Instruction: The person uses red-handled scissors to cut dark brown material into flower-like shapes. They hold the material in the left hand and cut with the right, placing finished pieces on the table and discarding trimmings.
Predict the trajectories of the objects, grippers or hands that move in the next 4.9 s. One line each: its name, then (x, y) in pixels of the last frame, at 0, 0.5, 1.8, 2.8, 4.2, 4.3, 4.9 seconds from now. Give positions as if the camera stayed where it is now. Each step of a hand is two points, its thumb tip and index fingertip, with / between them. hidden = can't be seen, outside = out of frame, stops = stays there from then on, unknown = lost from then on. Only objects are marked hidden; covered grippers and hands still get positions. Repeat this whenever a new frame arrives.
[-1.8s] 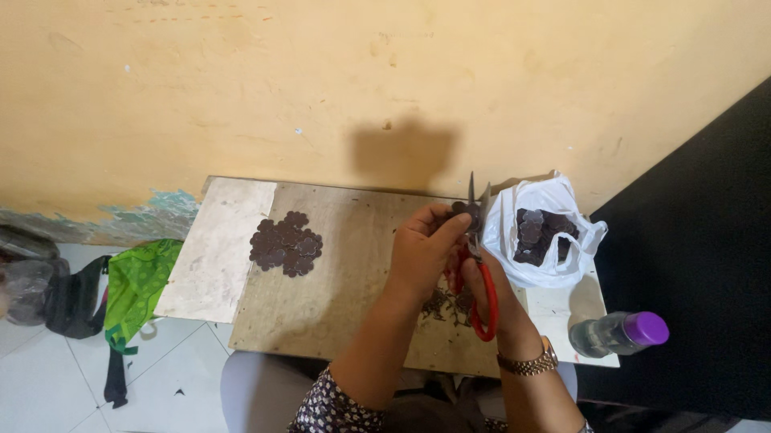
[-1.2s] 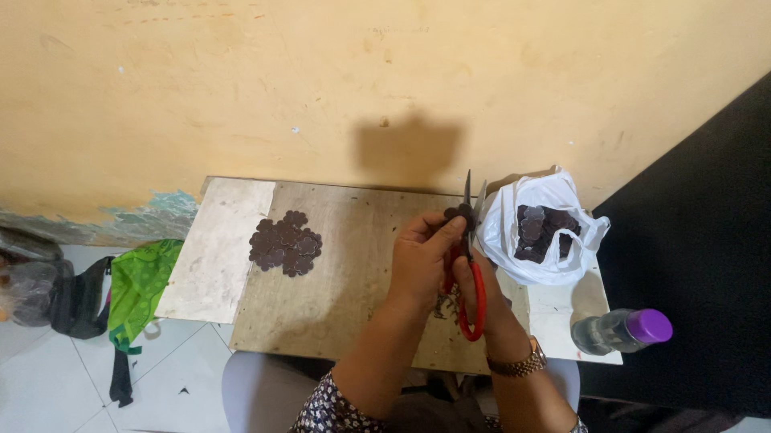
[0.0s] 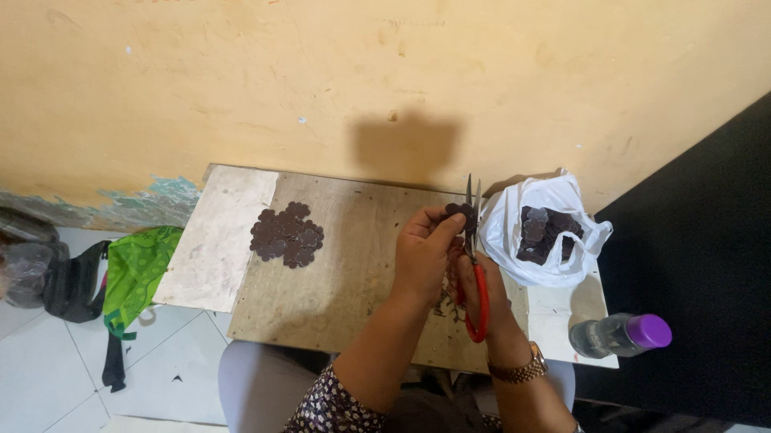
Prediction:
red-handled scissors: (471, 257) (469, 261) (481, 265) (469, 290) (484, 282) (490, 288) (469, 294)
dark brown flower piece: (460, 215) (454, 217) (439, 209) (333, 197) hidden hidden hidden
left hand: (457, 216)/(455, 217) (450, 218)/(451, 217) (437, 213)/(439, 209) (330, 210)/(322, 202) (382, 262)/(369, 238) (409, 279)/(399, 252) (413, 274)/(408, 265)
right hand: (463, 256)/(448, 268) (461, 262)/(449, 274) (476, 261)/(463, 283) (453, 279)/(452, 295) (467, 277)/(461, 292) (473, 280)/(469, 296) (449, 291)/(448, 300)

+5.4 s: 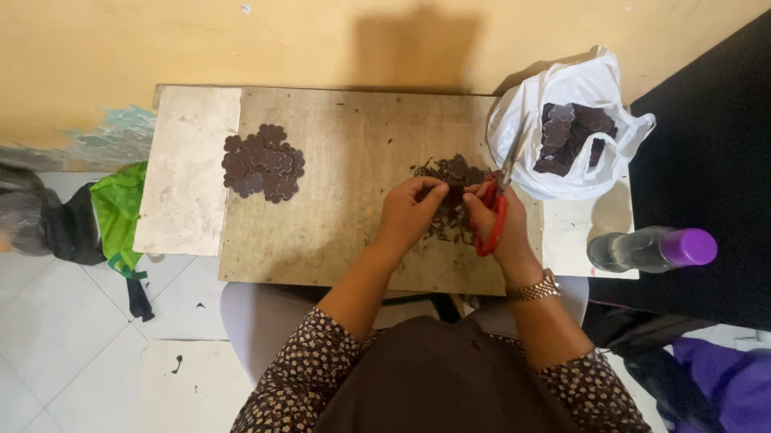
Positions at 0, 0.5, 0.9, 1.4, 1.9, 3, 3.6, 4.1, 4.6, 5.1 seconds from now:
red-handled scissors: (500, 185) (550, 177) (531, 181) (546, 144) (530, 154) (482, 198) (491, 200) (486, 200) (490, 206) (484, 211)
dark brown flower piece: (453, 195) (472, 175) (451, 173) (452, 151) (459, 123) (468, 135) (481, 128) (479, 130) (474, 134) (463, 141)
left hand: (443, 188)/(442, 187) (446, 189)/(446, 171) (428, 183)/(430, 158) (424, 157)/(426, 125) (450, 129)/(456, 121) (461, 149)/(469, 137) (472, 145)/(473, 135) (470, 146)/(468, 139) (467, 151)/(468, 144) (455, 156)/(456, 149)
right hand: (466, 196)/(478, 195) (490, 183)/(509, 187) (468, 197)/(483, 195) (482, 158)/(498, 165) (477, 168)/(483, 171) (464, 206)/(447, 205) (476, 208)/(452, 210) (475, 206)/(447, 205) (477, 212)/(456, 218) (472, 221)/(457, 227)

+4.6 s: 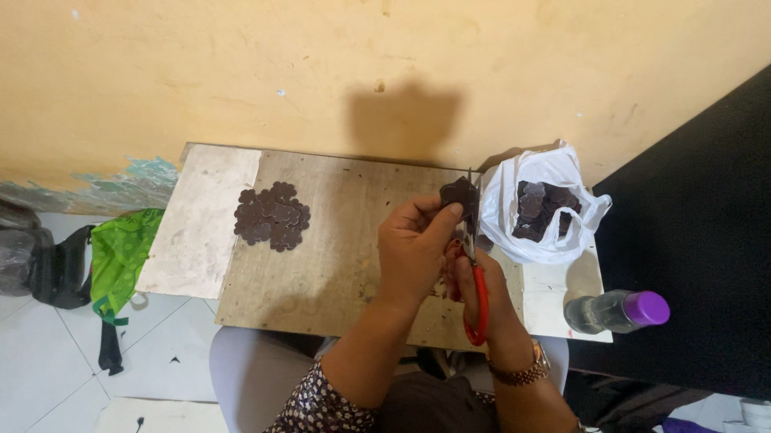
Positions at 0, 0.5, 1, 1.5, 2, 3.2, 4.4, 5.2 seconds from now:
dark brown flower piece: (459, 197) (451, 202) (448, 203) (448, 205) (455, 211) (448, 219) (454, 228) (459, 224)
left hand: (454, 208)/(454, 204) (444, 212)/(445, 207) (443, 210)/(446, 206) (442, 214)/(444, 209) (452, 221)/(452, 218) (451, 225)/(452, 227) (455, 231)/(459, 228) (459, 226)/(463, 225)
right hand: (461, 258)/(444, 264) (458, 265)/(445, 273) (455, 266)/(447, 274) (456, 267)/(446, 274) (456, 278)/(445, 280) (461, 278)/(450, 283) (467, 278)/(457, 285) (464, 266)/(447, 271)

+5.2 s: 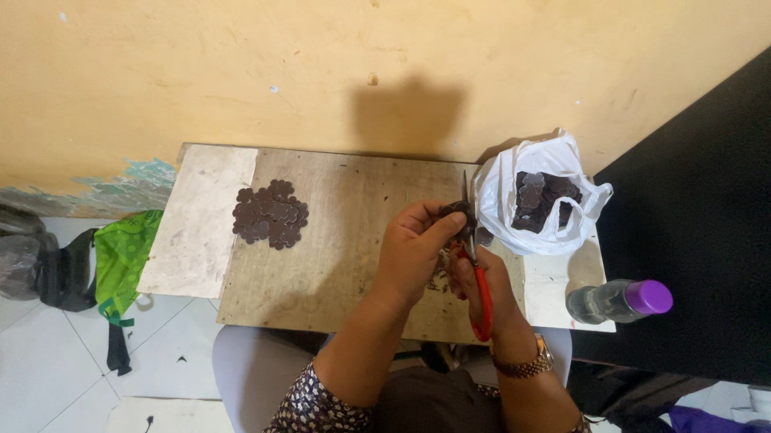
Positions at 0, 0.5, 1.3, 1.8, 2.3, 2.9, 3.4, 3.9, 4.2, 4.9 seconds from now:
dark brown flower piece: (457, 215) (455, 218) (446, 217) (440, 213) (441, 215) (442, 217) (438, 216) (443, 214) stops
left hand: (457, 216)/(461, 216) (445, 211)/(455, 215) (450, 215)/(454, 217) (447, 212)/(448, 215) (451, 217)/(453, 218) (451, 217)/(452, 221) (448, 218)/(450, 216) (449, 219)/(448, 218) (450, 219)/(451, 216) (452, 223)/(445, 209)
right hand: (463, 258)/(447, 263) (461, 261)/(455, 272) (457, 264)/(453, 279) (456, 264)/(456, 281) (461, 267)/(451, 278) (459, 266)/(453, 281) (459, 269)/(459, 288) (458, 269)/(448, 277) (460, 266)/(451, 281) (456, 274)/(448, 280)

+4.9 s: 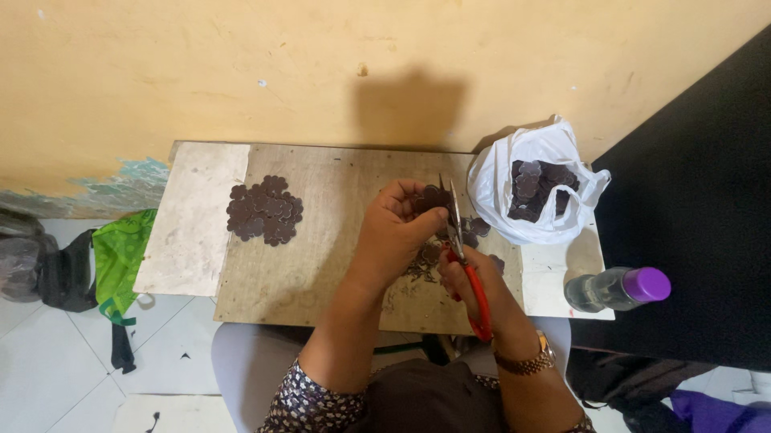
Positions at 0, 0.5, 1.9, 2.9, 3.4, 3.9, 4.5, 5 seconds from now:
dark brown flower piece: (434, 200) (432, 201) (435, 205) (445, 216) (450, 217) stops
left hand: (440, 211)/(434, 196) (440, 212)/(434, 197) (438, 216)/(421, 197) (445, 223)/(447, 220) (450, 226)/(454, 224) (448, 219)/(451, 218) (451, 218)/(456, 215) (456, 220)/(458, 218)
right hand: (447, 262)/(440, 269) (449, 262)/(444, 272) (446, 266)/(444, 276) (459, 278)/(441, 277) (462, 273)/(442, 272) (465, 276)/(443, 272) (457, 264)/(444, 260) (460, 257)/(443, 255)

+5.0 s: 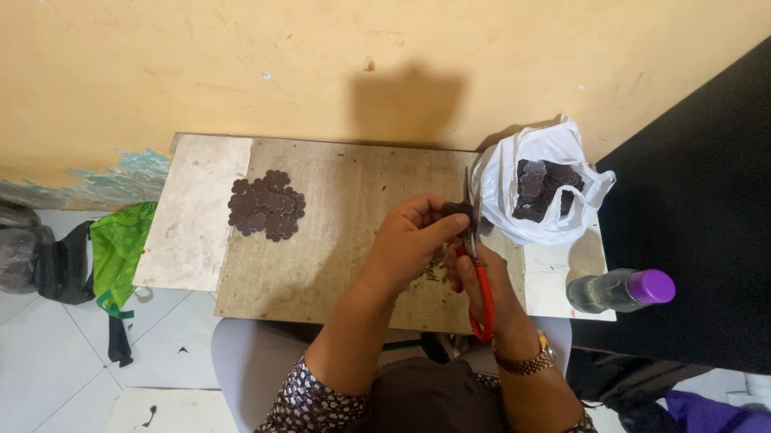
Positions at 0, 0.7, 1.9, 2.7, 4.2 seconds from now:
dark brown flower piece: (458, 214) (459, 218) (439, 209) (441, 207) (431, 202)
left hand: (459, 219)/(461, 217) (456, 215)/(456, 212) (436, 205)/(441, 194) (445, 211)/(453, 208) (438, 207)/(442, 208)
right hand: (463, 257)/(445, 255) (464, 264)/(445, 266) (444, 271)/(452, 266) (446, 258)/(441, 242) (460, 266)/(439, 255)

